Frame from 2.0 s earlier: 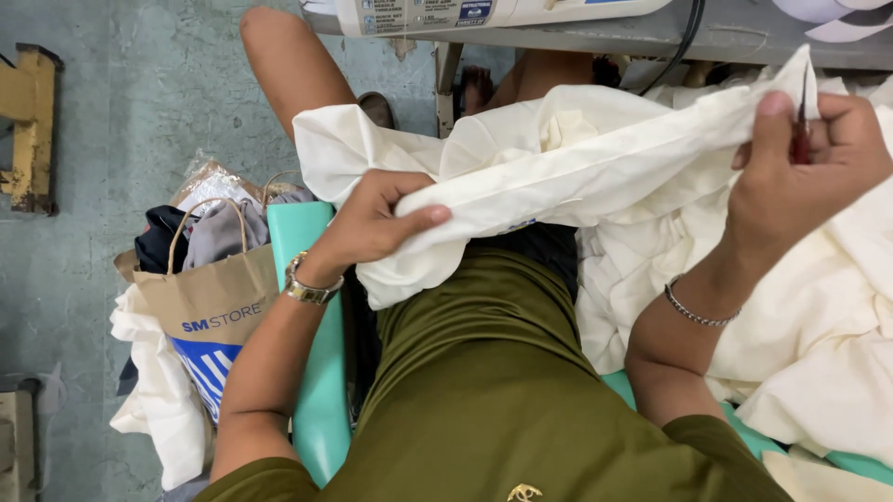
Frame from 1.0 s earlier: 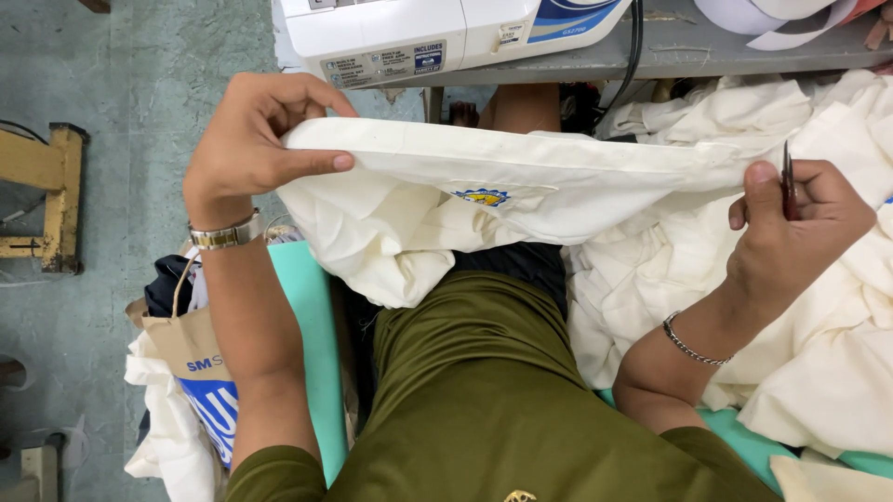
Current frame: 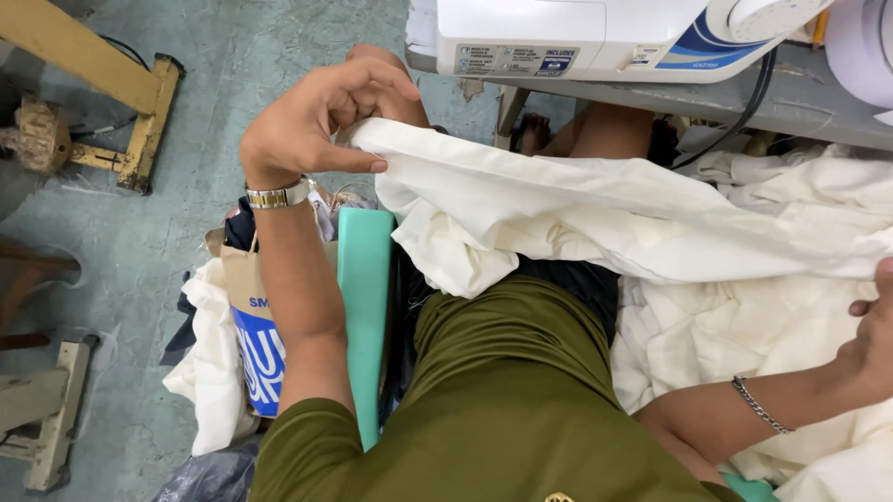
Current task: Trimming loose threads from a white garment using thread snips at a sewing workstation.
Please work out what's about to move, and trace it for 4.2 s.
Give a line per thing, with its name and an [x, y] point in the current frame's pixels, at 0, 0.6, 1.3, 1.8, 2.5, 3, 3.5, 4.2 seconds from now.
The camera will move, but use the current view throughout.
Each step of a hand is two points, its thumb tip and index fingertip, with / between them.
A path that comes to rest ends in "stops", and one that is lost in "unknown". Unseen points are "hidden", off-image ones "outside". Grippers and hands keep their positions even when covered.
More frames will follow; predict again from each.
white shirt with blue and yellow emblem: [544, 212] [555, 208] [522, 193] [486, 112] [491, 197] [466, 172] [480, 189] [459, 173]
left hand: [396, 159]/[415, 100] [445, 141]/[427, 135] [413, 79]/[390, 81] unknown
right hand: [886, 274]/[889, 263] [826, 89]/[854, 67] [554, 221]/[571, 206] [456, 233]/[475, 240] [476, 248]/[511, 250] [469, 246]/[482, 255] [492, 242]/[505, 255] [455, 249]/[473, 255]

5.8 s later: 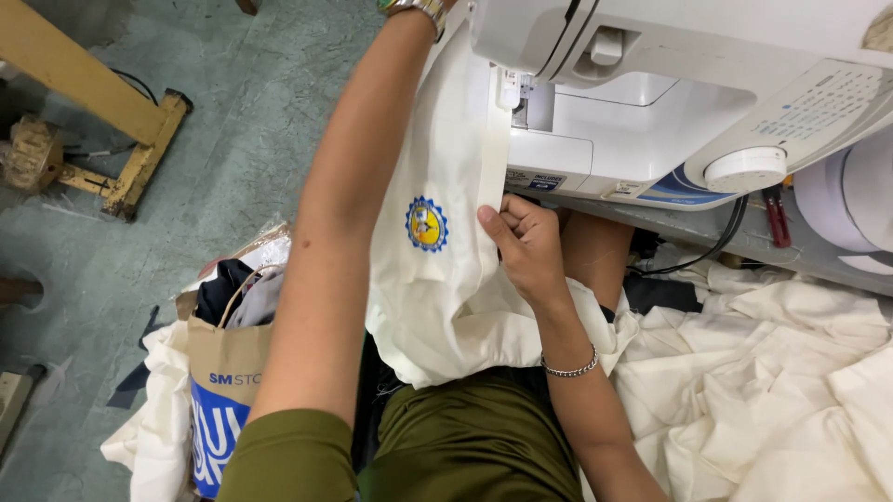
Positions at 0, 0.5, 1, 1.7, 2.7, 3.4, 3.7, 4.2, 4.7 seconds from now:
white shirt with blue and yellow emblem: [453, 258] [444, 244] [439, 244] stops
right hand: [484, 206]/[479, 226] [471, 208]/[462, 222] [514, 171]/[514, 173] [502, 125]/[573, 81] [500, 132]/[565, 50] [500, 127]/[562, 51] [501, 128]/[562, 55] [502, 128]/[557, 56] [479, 127]/[496, 79]

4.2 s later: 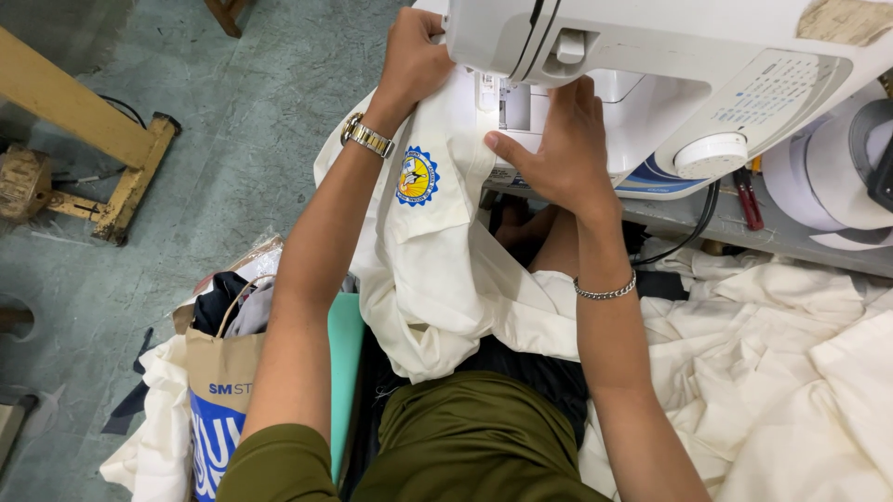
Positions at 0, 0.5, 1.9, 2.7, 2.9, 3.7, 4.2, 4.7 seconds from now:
left hand: [473, 40]/[424, 50] [464, 48]/[420, 48] [465, 48]/[448, 54] [464, 58]/[432, 65] [461, 61]/[433, 69] [475, 61]/[439, 75] [459, 54]/[424, 59] [456, 53]/[421, 49]
right hand: [490, 137]/[538, 67] [469, 137]/[481, 91] [516, 169]/[475, 160] [517, 179]/[475, 170] [516, 179]/[476, 172] [516, 184]/[477, 179] [516, 181]/[475, 167] [514, 180]/[474, 164]

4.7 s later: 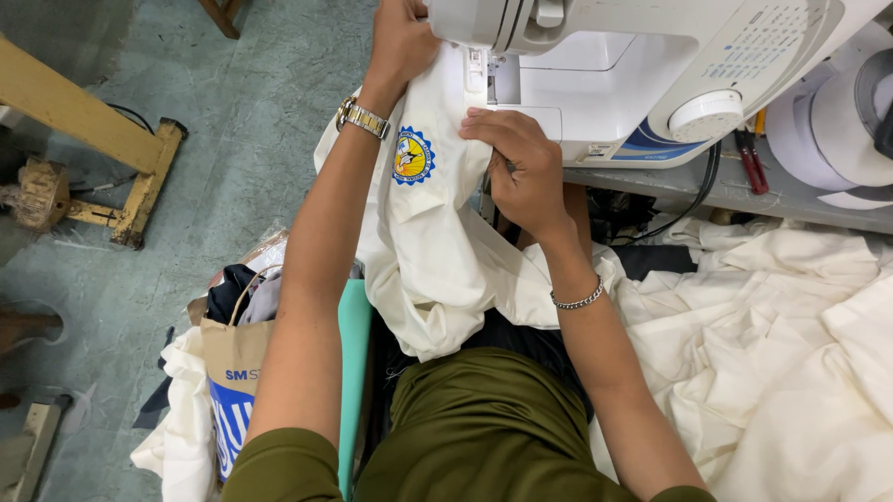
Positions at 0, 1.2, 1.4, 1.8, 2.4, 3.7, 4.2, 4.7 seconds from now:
white shirt with blue and yellow emblem: [437, 226] [436, 224] [437, 224] [437, 227] [431, 232] [399, 248] [392, 252] [393, 254]
red thread snips: [752, 165] [752, 165] [752, 165] [752, 165] [750, 152] [499, 263] [453, 272] [451, 268]
left hand: [444, 29]/[408, 27] [453, 19]/[430, 37] [452, 18]/[451, 19] [453, 16]/[437, 37] [368, 60]/[370, 73] [423, 265]/[407, 279] [407, 254]/[396, 275] [412, 253]/[400, 274]
right hand: [505, 151]/[462, 136] [621, 131]/[607, 136] [639, 90]/[622, 87] [536, 55]/[520, 68] [756, 151]/[758, 142] [490, 254]/[497, 235] [442, 272]/[454, 259] [441, 265]/[455, 257]

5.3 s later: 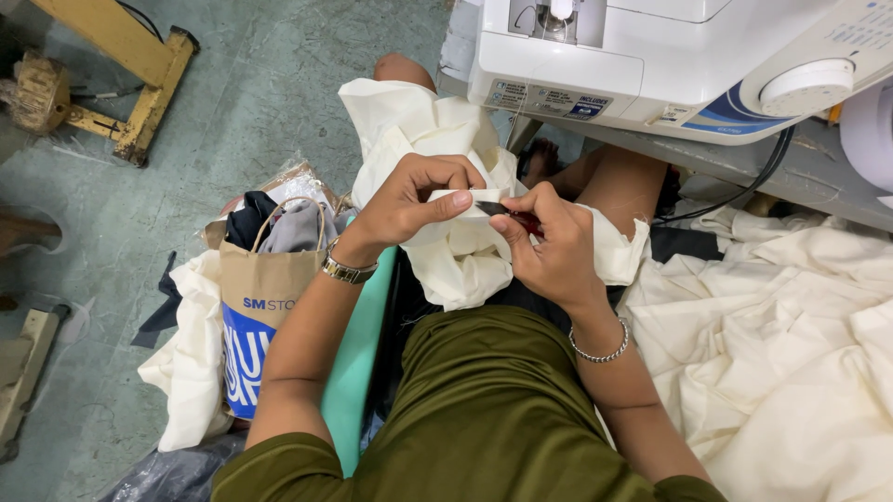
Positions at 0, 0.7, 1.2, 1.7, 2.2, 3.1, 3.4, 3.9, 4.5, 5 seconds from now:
white shirt with blue and yellow emblem: [446, 195] [461, 202] [474, 199] stops
red thread snips: [512, 216] [533, 225] [511, 245] [521, 228] [531, 222] [547, 224] [584, 225] [536, 222] stops
left hand: [472, 197]/[454, 219] [472, 197]/[459, 193] [486, 185]/[475, 163] [486, 186]/[476, 172] [485, 191]/[477, 178] [494, 203]/[486, 180] [498, 210]/[490, 174] [494, 202]/[483, 175] [492, 205]/[486, 180] [495, 206]/[488, 180]
right hand: [494, 213]/[509, 210] [501, 217]/[519, 223] [484, 231]/[498, 230] [506, 225]/[509, 228] [518, 214]/[517, 223] [512, 217]/[524, 206] [564, 190]/[556, 202] [526, 218]/[523, 226] stops

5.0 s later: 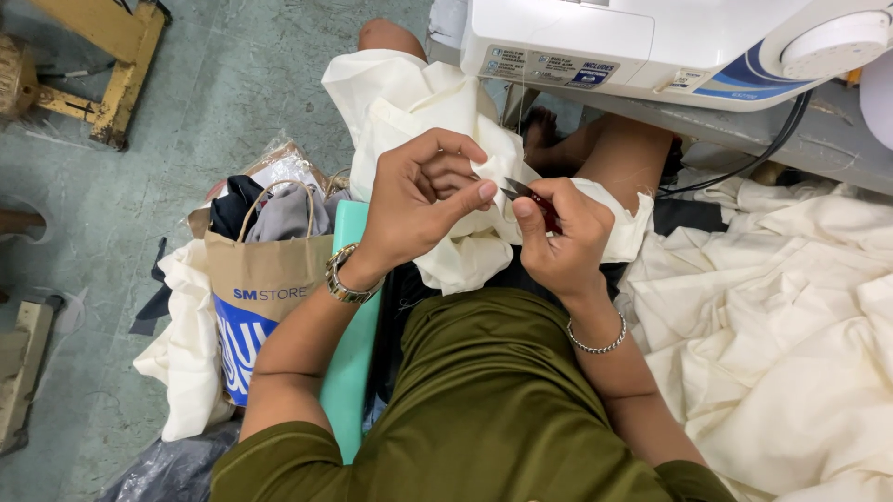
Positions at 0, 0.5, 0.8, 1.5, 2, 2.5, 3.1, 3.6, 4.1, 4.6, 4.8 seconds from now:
white shirt with blue and yellow emblem: [467, 181] [468, 182] [465, 183] [460, 162] [445, 162] [445, 162] [461, 177] [472, 208] [520, 208] [512, 187] [528, 198]
red thread snips: [533, 202] [532, 202] [538, 206] [543, 209] [541, 202] [535, 201] [555, 226] [619, 249] [614, 239] [643, 221] [631, 233]
left hand: [491, 187]/[484, 159] [492, 191]/[485, 159] [494, 194]/[490, 158] [506, 232]/[497, 107] [502, 239]/[501, 123] [498, 239]/[506, 134] [420, 137]/[391, 71] [286, 132]/[215, 208] [482, 251]/[479, 173] [525, 207]/[513, 225] [525, 225]/[519, 238]
right hand: [521, 195]/[524, 205] [517, 192]/[521, 203] [531, 196]/[524, 207] [512, 196]/[525, 200] [529, 201]/[546, 183] [522, 194]/[546, 193] [529, 228]/[539, 225] [594, 249]/[603, 254] [590, 241]/[587, 240] [604, 227]/[611, 194] [595, 235]/[604, 247]

